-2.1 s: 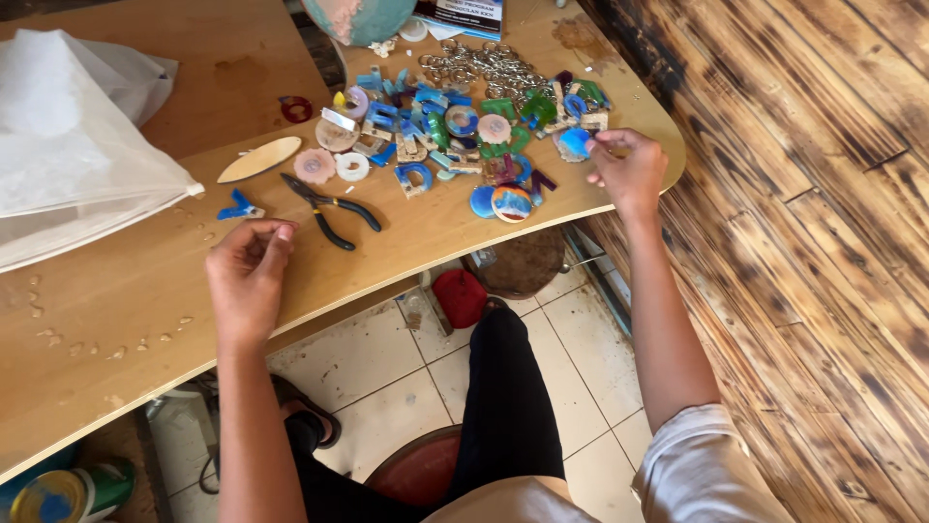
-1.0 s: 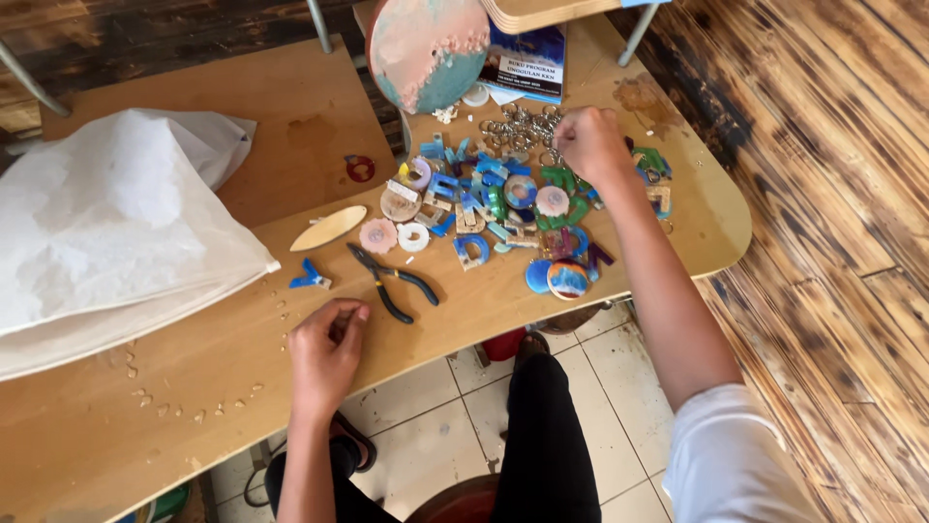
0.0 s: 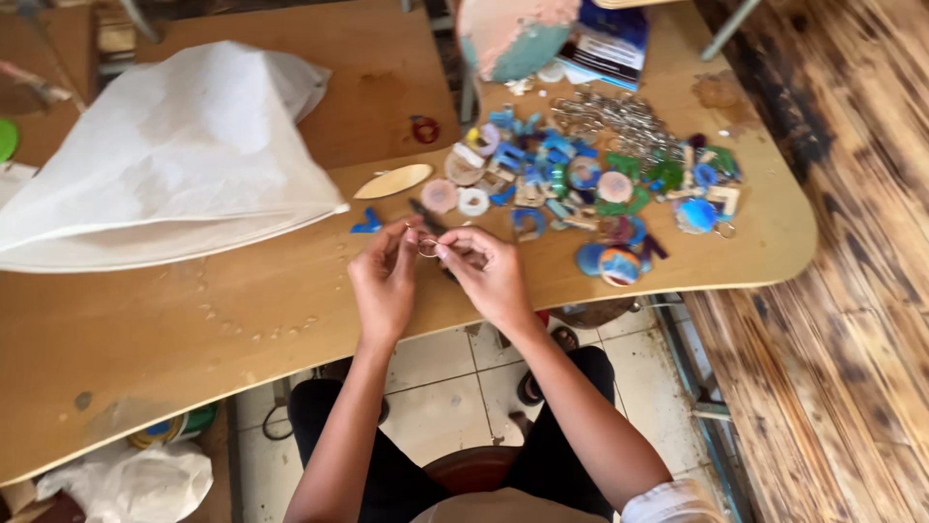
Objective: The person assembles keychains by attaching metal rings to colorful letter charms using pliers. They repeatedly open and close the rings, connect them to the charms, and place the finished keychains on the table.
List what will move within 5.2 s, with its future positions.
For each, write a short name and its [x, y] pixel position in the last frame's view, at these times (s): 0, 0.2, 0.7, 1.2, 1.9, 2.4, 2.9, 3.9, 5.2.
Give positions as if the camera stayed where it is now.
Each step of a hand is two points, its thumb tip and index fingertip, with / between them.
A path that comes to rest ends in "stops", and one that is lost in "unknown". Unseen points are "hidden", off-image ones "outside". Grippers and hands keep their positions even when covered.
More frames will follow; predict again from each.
black-handled pliers: [433, 224] [433, 224] [447, 229] [433, 247] [427, 264] [420, 266] [424, 266] [425, 265] [412, 267]
metal key ring with chain: [428, 245] [381, 267] hidden hidden [365, 269] [361, 264] [361, 266] [356, 261] [350, 268]
left hand: [414, 233]/[423, 218] [364, 251]/[377, 244] [358, 259]/[371, 253] [365, 261]/[375, 266] [361, 259]/[375, 265] [357, 269]/[371, 268] [358, 270]/[371, 272] [347, 259]/[366, 260] [349, 263]/[367, 264]
right hand: [438, 252]/[437, 238] [422, 262]/[438, 228] [451, 255]/[468, 259] [468, 236]/[473, 262] [460, 247]/[468, 266] [449, 248]/[423, 263] [454, 248]/[427, 265] [459, 252]/[431, 265] [447, 257]/[451, 278]

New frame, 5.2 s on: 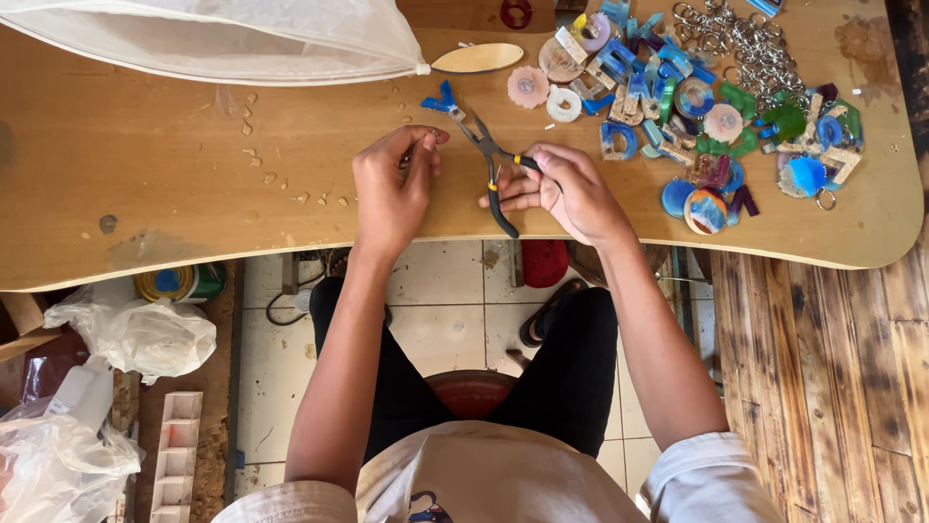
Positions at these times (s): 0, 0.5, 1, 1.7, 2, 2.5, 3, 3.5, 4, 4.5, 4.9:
black-handled pliers: [493, 160] [494, 168] [498, 166] [498, 165] [492, 167] [489, 173] [499, 127] [472, 119] stops
blue and beige letter D charm: [618, 139] [618, 139] [618, 139] [618, 139] [618, 139] [618, 139] [618, 139] [622, 136] [563, 133] [488, 146] [485, 144]
metal key ring with chain: [427, 144] [435, 146] [435, 146] [438, 147] [436, 147] [437, 146] [434, 136] [427, 141] [438, 147] [454, 146] [456, 146]
left hand: [427, 136]/[446, 142] [436, 137]/[455, 147] [436, 138]/[453, 149] [439, 143]/[456, 151] [436, 147]/[455, 156] [430, 138]/[449, 148] [430, 129]/[449, 135] [430, 132]/[450, 140] [441, 138]/[457, 146] [449, 142]/[461, 155] [449, 147]/[461, 160]
right hand: [536, 156]/[533, 181] [530, 161]/[527, 188] [529, 155]/[528, 182] [528, 155]/[503, 180] [524, 157]/[499, 178] [523, 164]/[496, 182] [508, 127]/[507, 158] [597, 134]/[627, 118] [547, 157]/[576, 109] [487, 159]/[490, 131] [485, 154]/[483, 131]

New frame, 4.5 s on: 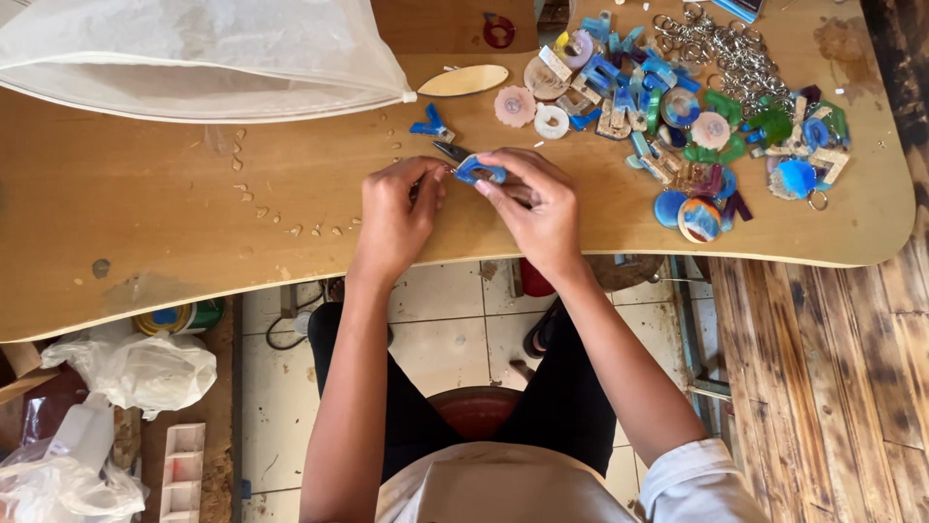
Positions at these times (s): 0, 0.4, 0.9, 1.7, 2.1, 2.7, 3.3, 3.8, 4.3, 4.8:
black-handled pliers: [454, 153] [454, 153] [454, 153] [490, 168] [513, 176] [480, 219] [481, 218] [485, 218] [470, 215] [476, 209]
blue and beige letter D charm: [479, 171] [475, 170] [462, 183] [446, 190] [449, 188] [460, 188] [457, 181] [457, 198] [448, 188] [439, 198]
metal key ring with chain: [446, 171] [447, 171] [435, 172] [419, 168] [423, 167] [425, 172] [427, 175] [427, 175] [422, 170] [425, 166]
left hand: [440, 168]/[453, 180] [440, 173]/[453, 185] [433, 164]/[446, 170] [416, 158]/[432, 164] [419, 158]/[434, 165] [419, 161]/[436, 174] [418, 166]/[435, 174] [420, 167]/[433, 188] [411, 159]/[426, 181] [419, 157]/[435, 168]
right hand: [479, 184]/[480, 156] [476, 179]/[474, 157] [458, 202]/[462, 167] [502, 184]/[517, 184] [535, 161]/[533, 189] [519, 189]/[525, 227] [528, 191]/[528, 227] [525, 188]/[528, 224] [498, 190]/[478, 232] [508, 186]/[490, 226]

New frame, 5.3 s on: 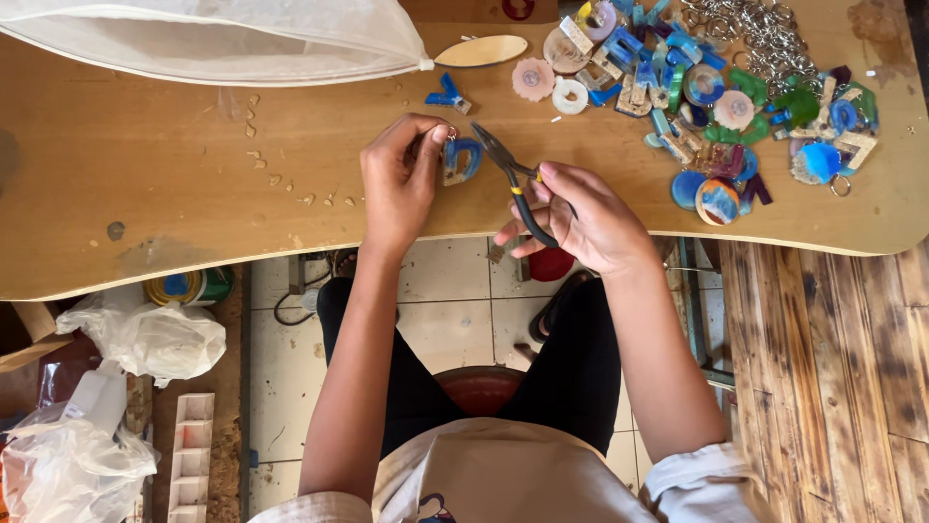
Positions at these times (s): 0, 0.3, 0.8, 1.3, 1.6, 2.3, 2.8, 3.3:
black-handled pliers: [514, 174] [517, 161] [500, 180] [488, 179] [484, 177] [482, 177] [500, 175] [539, 116]
blue and beige letter D charm: [460, 160] [462, 162] [462, 169] [451, 171] [450, 166] [449, 165] [448, 178] [454, 170]
right hand: [547, 168]/[545, 201] [553, 154]/[548, 182] [535, 174]/[537, 197] [514, 171]/[523, 200] [515, 173]/[517, 203] [509, 172]/[511, 200] [521, 157]/[532, 183] [537, 141]/[542, 144]

